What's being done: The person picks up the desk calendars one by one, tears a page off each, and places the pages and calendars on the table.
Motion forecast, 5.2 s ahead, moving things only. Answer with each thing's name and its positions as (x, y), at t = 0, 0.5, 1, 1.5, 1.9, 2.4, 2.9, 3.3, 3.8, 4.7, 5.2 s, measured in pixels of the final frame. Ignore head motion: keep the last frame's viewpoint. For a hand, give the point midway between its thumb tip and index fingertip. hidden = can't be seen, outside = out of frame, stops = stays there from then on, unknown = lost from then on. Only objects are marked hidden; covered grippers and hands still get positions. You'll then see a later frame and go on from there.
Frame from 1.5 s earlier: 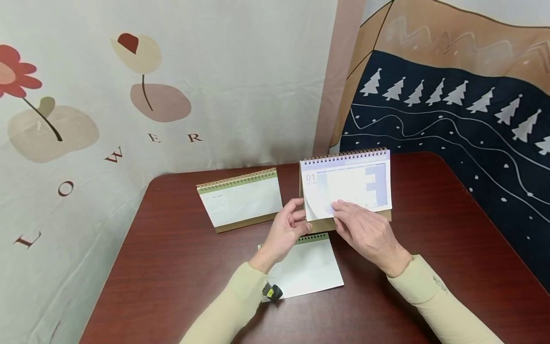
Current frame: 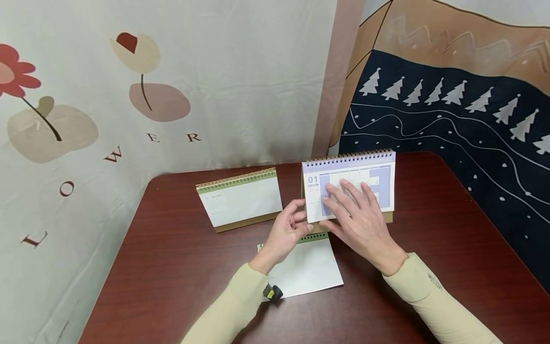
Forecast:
purple desk calendar: (349, 189) (348, 189) (347, 189) (345, 189) (345, 189) (342, 189) (342, 190) (343, 193) (343, 196) (348, 211) (342, 211)
purple January calendar page: (349, 186) (349, 187) (349, 187) (347, 187) (347, 184) (344, 180) (347, 180) (349, 174) (356, 169) (370, 169) (400, 146)
left hand: (305, 216) (304, 216) (304, 215) (303, 215) (303, 215) (300, 214) (299, 215) (300, 216) (300, 219) (301, 228) (297, 232)
right hand: (316, 211) (317, 212) (319, 217) (321, 218) (331, 212) (344, 197) (356, 181) (366, 161) (372, 150) (371, 133) (425, 104)

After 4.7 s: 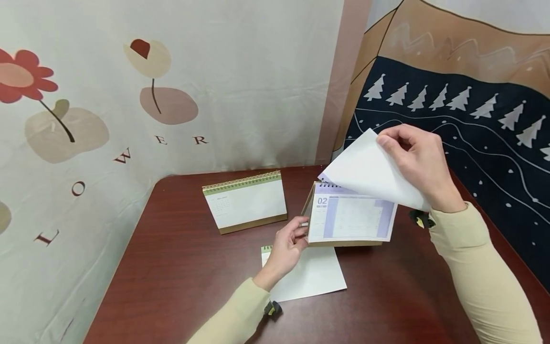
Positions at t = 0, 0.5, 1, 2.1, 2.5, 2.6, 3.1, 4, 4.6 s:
purple desk calendar: (352, 214) (346, 214) (333, 212) (323, 188) (324, 188) (324, 188) (321, 187) (325, 185) (328, 184)
purple January calendar page: (374, 172) (404, 150) (468, 111) (425, 202) (402, 223) (395, 224) (399, 241) (384, 249) (385, 251)
left hand: (305, 230) (300, 234) (291, 235) (288, 215) (289, 214) (290, 214) (288, 213) (291, 212) (293, 209)
right hand: (375, 136) (428, 108) (511, 93) (444, 199) (417, 227) (408, 231) (376, 255) (358, 274) (357, 282)

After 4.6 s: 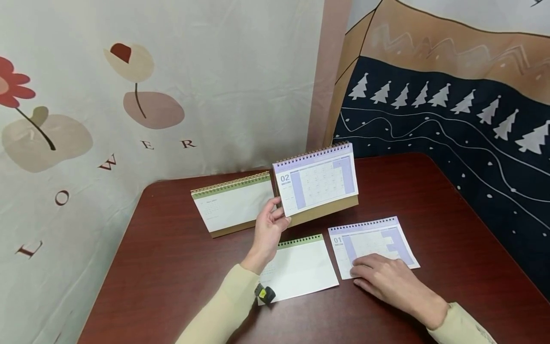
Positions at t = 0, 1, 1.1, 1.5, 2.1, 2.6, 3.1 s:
purple desk calendar: (316, 183) (329, 181) (329, 180) (332, 182) (335, 186) (336, 188) hidden
left hand: (282, 209) (290, 203) (291, 202) (294, 202) (296, 204) (297, 206) unknown
right hand: (347, 279) (355, 254) (360, 243) (372, 203) (372, 169) (370, 157) unknown

